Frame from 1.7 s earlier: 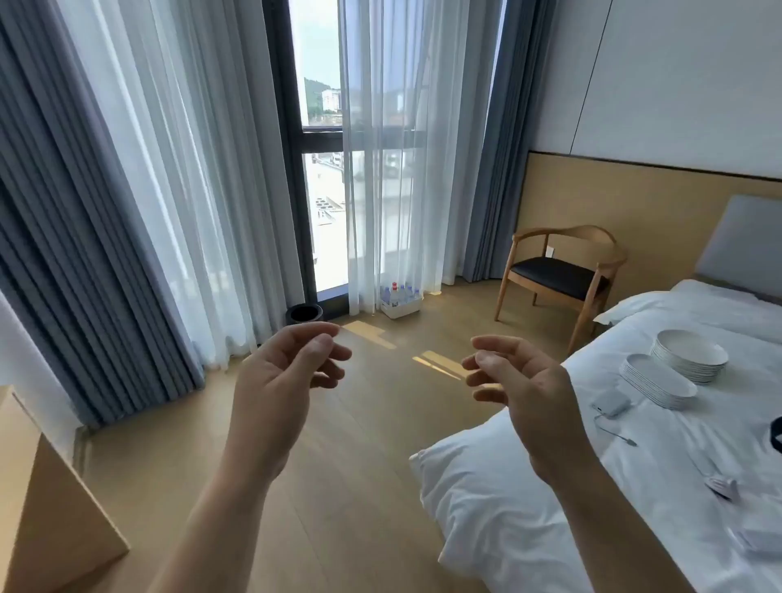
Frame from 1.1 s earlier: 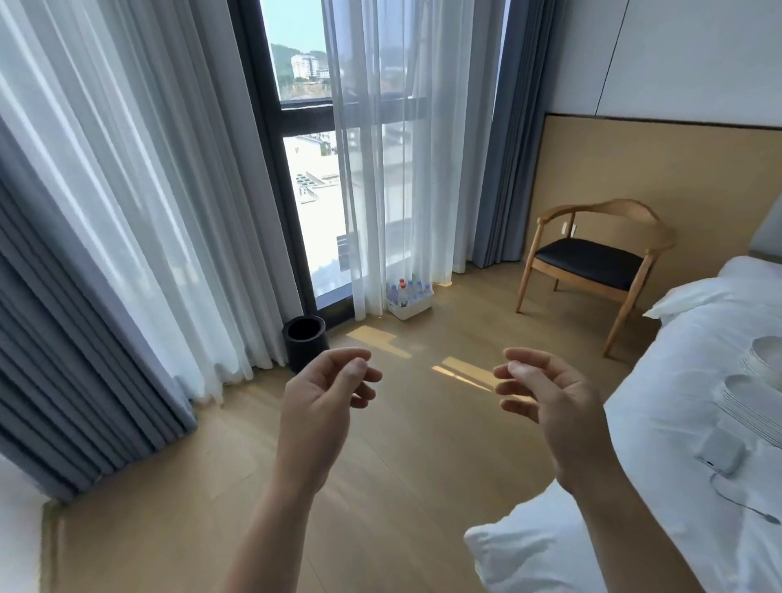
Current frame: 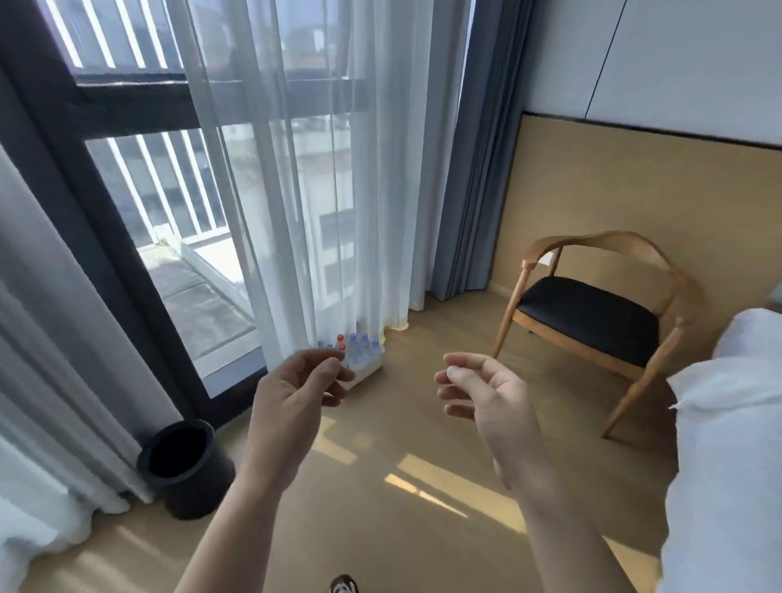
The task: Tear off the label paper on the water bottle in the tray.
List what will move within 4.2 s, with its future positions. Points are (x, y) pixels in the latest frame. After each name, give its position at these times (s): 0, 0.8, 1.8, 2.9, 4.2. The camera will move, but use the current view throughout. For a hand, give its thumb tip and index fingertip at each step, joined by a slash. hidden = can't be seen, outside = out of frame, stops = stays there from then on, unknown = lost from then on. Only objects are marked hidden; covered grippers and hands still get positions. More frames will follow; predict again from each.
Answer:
small blue-capped water bottle: (374, 350) (374, 350) (374, 350) (371, 341) (362, 318)
clear label with blue print: hidden hidden hidden (369, 338) (350, 319)
left hand: (330, 361)/(347, 357) (327, 227)/(334, 222) (354, 300)/(358, 298) (345, 323)/(349, 322) (338, 325)/(341, 326)
right hand: (451, 369)/(441, 361) (386, 234)/(382, 231) (381, 297)/(378, 295) (369, 340)/(374, 335) (360, 309)/(361, 309)

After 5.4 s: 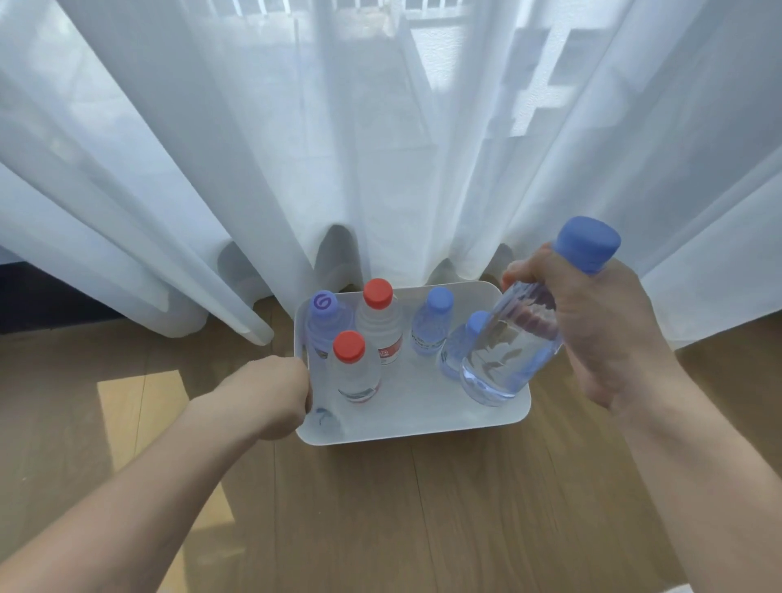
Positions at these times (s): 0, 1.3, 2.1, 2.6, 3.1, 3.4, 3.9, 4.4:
small blue-capped water bottle: (532, 322) (468, 391) hidden hidden (469, 394) stops
small blue-capped water bottle: (462, 344) (462, 344) (503, 332) (485, 345) (495, 283) (503, 269) (482, 302) (485, 328)
clear label with blue print: (459, 352) (459, 352) (490, 366) (477, 384) (396, 315) (349, 326) (298, 404) (321, 402)
left hand: (289, 400)/(306, 404) (405, 305)/(413, 317) (430, 300)/(457, 296) (442, 357)/(445, 355) (365, 298)/(361, 295) (326, 300)/(330, 308) (303, 372)/(308, 378) (318, 362)/(318, 366)
right hand: (508, 267)/(519, 281) (451, 355)/(489, 326) (601, 192)/(532, 215) (569, 173)/(494, 204) (545, 152)/(540, 181) (522, 173)/(544, 185) (480, 243)/(510, 237) (473, 301)/(497, 283)

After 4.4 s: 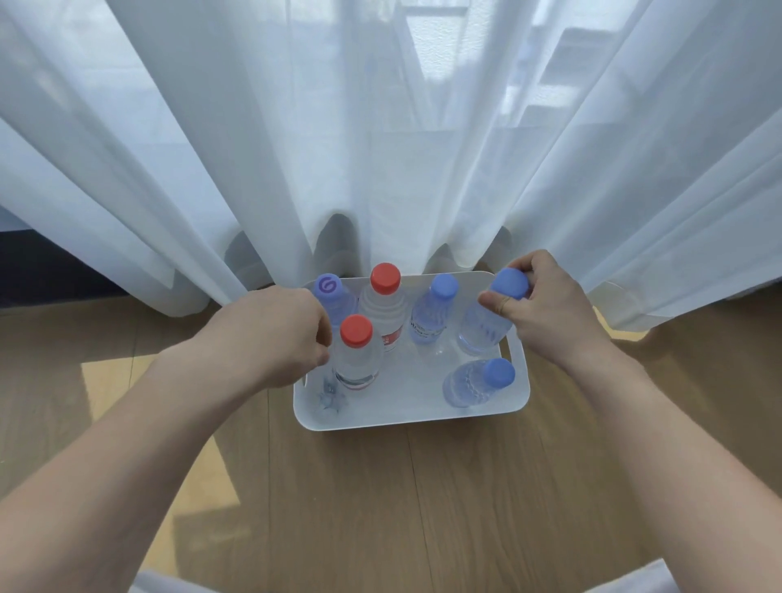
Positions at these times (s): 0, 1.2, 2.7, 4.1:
small blue-capped water bottle: (491, 314) (470, 334) stops
small blue-capped water bottle: (433, 308) (428, 307) (540, 247) (482, 260)
clear label with blue print: (426, 325) (420, 321) (436, 312) (310, 359)
left hand: (323, 344)/(322, 349) (313, 282)/(329, 275) (388, 304)/(393, 283) (307, 310)/(297, 305)
right hand: (479, 288)/(503, 272) (437, 284)/(457, 270) (532, 137)/(569, 174) (472, 197)/(512, 165)

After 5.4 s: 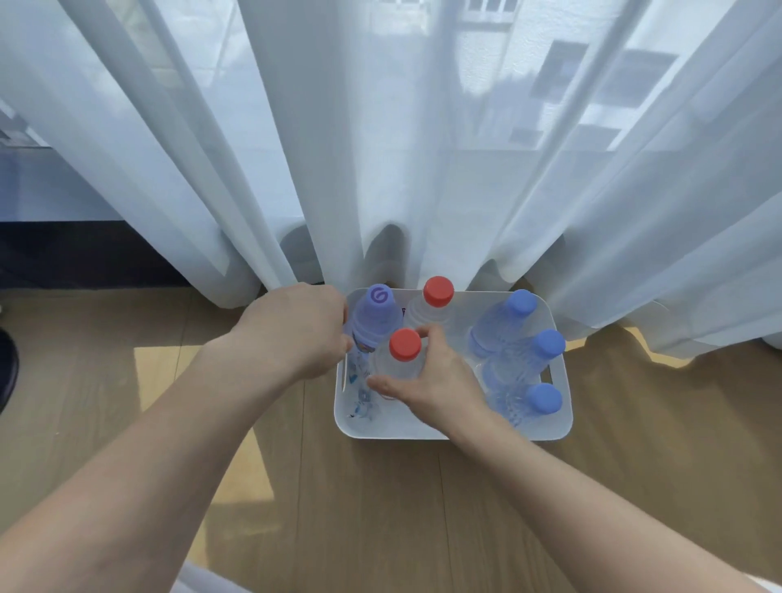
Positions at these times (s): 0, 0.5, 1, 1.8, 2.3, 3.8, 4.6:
red-capped water bottle: (398, 361) (431, 377) (594, 295) (585, 288) (596, 277) (516, 320) hidden
red and white label: hidden (407, 404) (567, 353) (533, 355) (527, 356) (385, 393) (424, 395)
left hand: (350, 331)/(337, 316) (361, 335)/(366, 327) (552, 356)/(544, 318) (529, 283)/(526, 270) (482, 256)/(485, 274) (344, 389)/(354, 384) (376, 348)/(373, 337)
right hand: (362, 382)/(405, 337) (422, 355)/(442, 341) (681, 187)/(606, 222) (675, 171)/(609, 220) (632, 199)/(587, 219) (495, 299)/(518, 266) (427, 315)/(456, 280)

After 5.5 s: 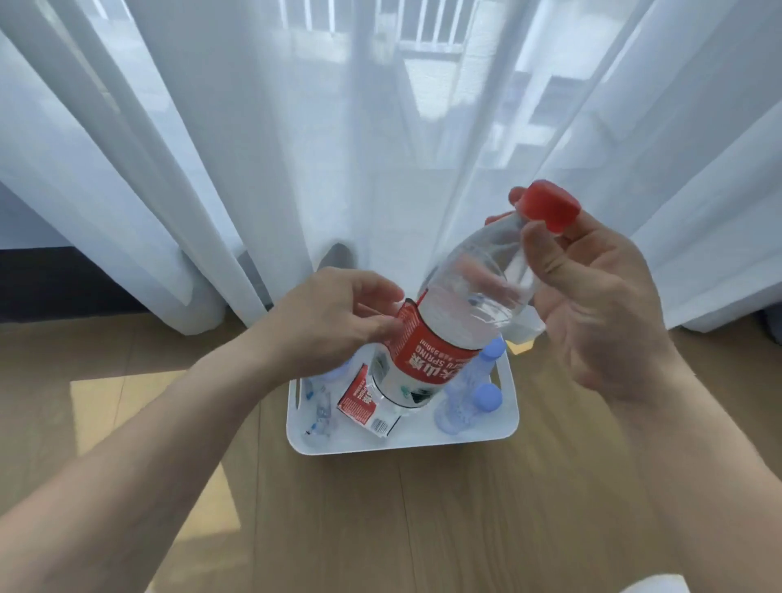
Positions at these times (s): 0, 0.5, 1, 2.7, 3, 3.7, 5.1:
red-capped water bottle: (462, 303) (521, 305) (527, 280) hidden (581, 297) (464, 376) (465, 402)
purple-capped Ganten water bottle: (330, 370) (330, 370) (330, 370) (330, 370) (330, 370) (330, 370) (385, 305)
red and white label: (422, 355) (467, 362) (425, 405) (354, 360) (306, 412) (321, 398) (374, 427)
colorful blue Ganten label: (335, 363) (335, 363) (335, 363) (335, 363) (335, 363) hidden (376, 348)
left hand: (410, 320)/(412, 296) (433, 317)/(444, 318) (417, 442)/(417, 442) (291, 362)/(283, 373) (291, 347)/(290, 355) (287, 353)/(279, 354) (412, 220)/(402, 194)
right hand: (532, 226)/(504, 210) (561, 172)/(532, 207) (565, 163)/(581, 186) unknown

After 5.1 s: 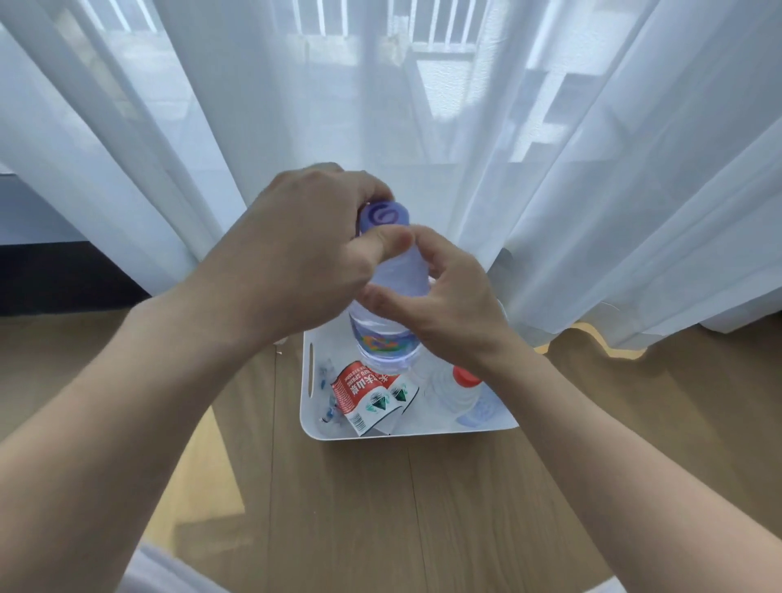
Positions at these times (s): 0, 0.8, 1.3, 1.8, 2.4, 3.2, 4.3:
purple-capped Ganten water bottle: (387, 289) (496, 279) (511, 294) (469, 293) (496, 272) (497, 264) (394, 319)
colorful blue Ganten label: (384, 336) (489, 291) (503, 306) (481, 295) (495, 289) (354, 269) (319, 396)
left hand: (415, 211)/(406, 189) (449, 272)/(452, 250) (504, 348)/(496, 260) (459, 317)/(482, 308) (478, 269)/(460, 241) (328, 239)/(329, 251) (330, 333)/(330, 309)
right hand: (353, 285)/(372, 232) (556, 187)/(527, 203) (600, 200)/(539, 199) (530, 167)/(497, 188) (530, 167)/(528, 190) (492, 217)/(502, 184) (403, 308)/(392, 292)

